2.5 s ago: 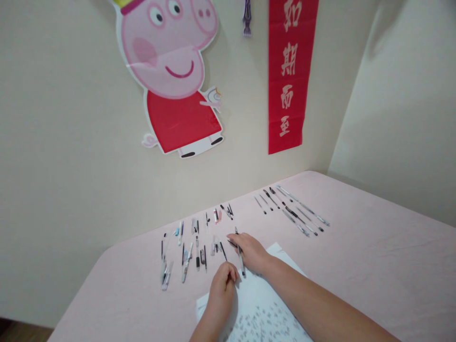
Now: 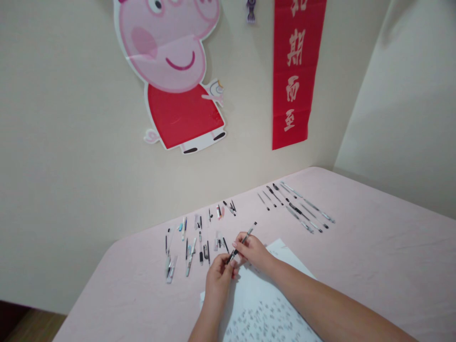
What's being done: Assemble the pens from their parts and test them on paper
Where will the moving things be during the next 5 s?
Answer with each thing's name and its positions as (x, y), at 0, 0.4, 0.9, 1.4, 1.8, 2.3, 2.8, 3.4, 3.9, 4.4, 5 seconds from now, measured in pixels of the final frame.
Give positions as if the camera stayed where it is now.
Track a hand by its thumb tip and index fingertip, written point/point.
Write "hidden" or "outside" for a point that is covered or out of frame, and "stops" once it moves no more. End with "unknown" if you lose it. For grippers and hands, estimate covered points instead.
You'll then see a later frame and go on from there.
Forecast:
clear pen with black grip: (244, 239) (241, 243) (241, 243) (241, 244) (242, 244) (240, 239) (257, 209) (259, 207) (257, 203) stops
clear pen cap with black clip: (229, 261) (229, 260) (229, 261) (229, 261) (229, 261) (228, 253) (247, 203) (258, 199) (254, 195) stops
left hand: (237, 259)/(234, 260) (237, 261)/(234, 264) (236, 261)/(234, 263) (236, 261)/(234, 263) (236, 260)/(234, 262) (229, 255)/(228, 258) (233, 256)/(229, 253) (236, 258)/(233, 258) (236, 258)/(234, 257) (237, 259)/(235, 258) (239, 262)/(237, 261)
right hand: (231, 244)/(237, 248) (229, 246)/(239, 250) (229, 246)/(237, 250) (228, 246)/(237, 251) (229, 245)/(238, 250) (245, 224)/(244, 231) (261, 213)/(259, 209) (261, 220)/(256, 212) (261, 216)/(257, 206) (263, 215)/(257, 207) (257, 215)/(252, 214)

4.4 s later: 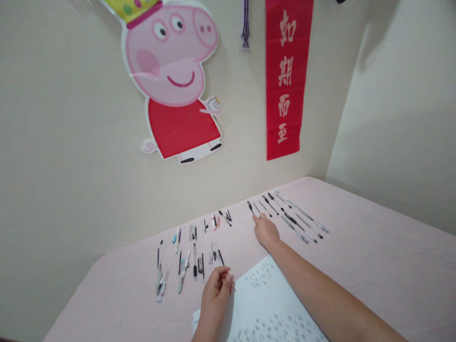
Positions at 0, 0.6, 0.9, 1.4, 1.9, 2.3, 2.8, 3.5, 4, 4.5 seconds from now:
clear pen barrel with black grip: (224, 218) (224, 218) (224, 218) (224, 218) (228, 227) (226, 229) (226, 231) (213, 263) (207, 279) (213, 273)
thin black ink refill: (229, 215) (229, 215) (229, 215) (229, 214) (235, 221) (239, 230) stops
left hand: (233, 273)/(231, 272) (235, 276)/(233, 275) (234, 276)/(234, 276) (233, 278)/(235, 278) (233, 278)/(236, 278) (232, 281)/(236, 279) (233, 280)/(236, 279) (219, 267)/(222, 262) (211, 266)/(219, 272) (215, 268)/(224, 278)
right hand: (260, 225)/(253, 217) (253, 225)/(248, 225) (243, 228)/(239, 228) (226, 225)/(223, 218) (231, 235)/(229, 226) (237, 246)/(233, 236) (226, 246)/(225, 236) (230, 270)/(219, 270) (236, 262)/(226, 256) (250, 233)/(246, 230)

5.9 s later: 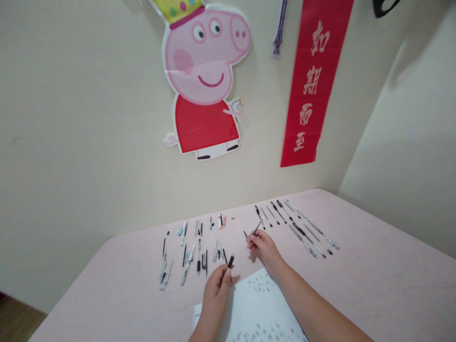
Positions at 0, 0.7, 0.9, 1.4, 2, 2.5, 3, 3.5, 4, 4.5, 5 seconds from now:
thin black ink refill: (255, 230) (251, 235) (250, 235) (251, 235) (242, 247) (227, 266) (227, 266) (226, 266) (225, 268) (225, 266) (229, 266)
small silver pen tip cone: (233, 219) (233, 219) (233, 219) (233, 219) (233, 219) (233, 219) (233, 219) (231, 225) (234, 246) (241, 243) (248, 248)
right hand: (249, 236)/(250, 239) (245, 242)/(245, 242) (244, 243)/(244, 243) (244, 244)/(244, 243) (235, 261)/(230, 256) (244, 246)/(236, 241) (235, 228)/(232, 220) (234, 232)/(230, 225) (241, 253)/(231, 248) (246, 247)/(239, 243) (247, 249)/(245, 246)

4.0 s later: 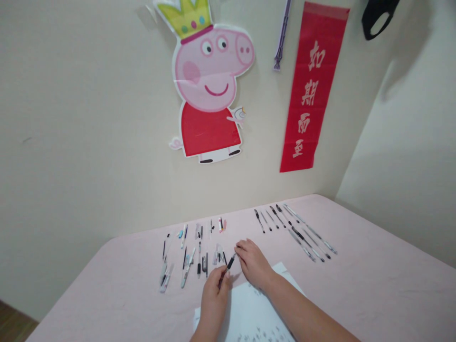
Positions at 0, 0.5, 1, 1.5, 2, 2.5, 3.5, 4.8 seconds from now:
small silver pen tip cone: (236, 247) (243, 244) (249, 249) (248, 250) (246, 254) (245, 258) (245, 262) (245, 261)
right hand: (242, 256)/(232, 251) (247, 249)/(240, 245) (248, 251)/(245, 249) (248, 252)/(248, 252) (244, 255)/(245, 255) (243, 257)/(243, 257) (242, 259)/(243, 262) (242, 259)/(239, 263)

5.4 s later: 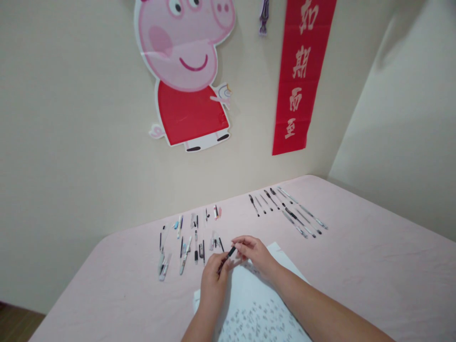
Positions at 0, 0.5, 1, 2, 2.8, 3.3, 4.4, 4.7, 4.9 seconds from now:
clear pen barrel with black grip: (226, 258) (226, 259) (222, 257) (253, 247) (259, 255) stops
small silver pen tip cone: (236, 246) (237, 247) (229, 237) (243, 263) (248, 265) stops
left hand: (228, 261)/(232, 256) (228, 260)/(232, 257) (227, 258)/(225, 254) (227, 268)/(235, 266) (233, 276)/(245, 278) stops
right hand: (235, 244)/(232, 245) (235, 243)/(233, 248) (238, 248)/(231, 244) (244, 256)/(243, 264) (251, 268)/(248, 270) stops

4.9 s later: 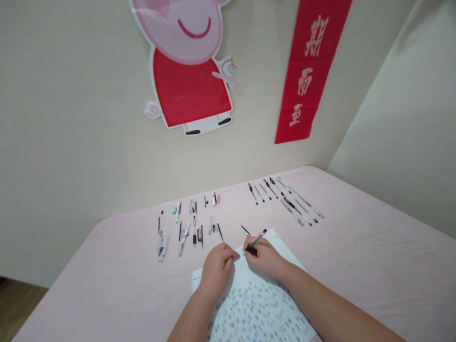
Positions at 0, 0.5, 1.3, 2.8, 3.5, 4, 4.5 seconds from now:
clear pen barrel with black grip: (256, 241) (260, 237) (257, 248) (246, 272) (251, 269) (262, 250) (261, 246)
clear pen cap with black clip: (245, 231) (245, 231) (244, 228) (225, 244) (224, 246) (227, 249) (228, 248)
small silver pen tip cone: (245, 252) (245, 246) (255, 224) (239, 238) (237, 240) (238, 242) (238, 246)
left hand: (230, 258)/(241, 259) (230, 259)/(241, 260) (229, 259)/(240, 259) (230, 250)/(230, 241) (228, 250)/(230, 246) (231, 249)/(231, 246) (231, 250)/(236, 247)
right hand: (249, 254)/(245, 255) (249, 246)/(246, 248) (250, 234)/(243, 232) (239, 265)/(227, 248) (239, 260)/(226, 248) (246, 248)/(235, 240) (245, 246)/(243, 248)

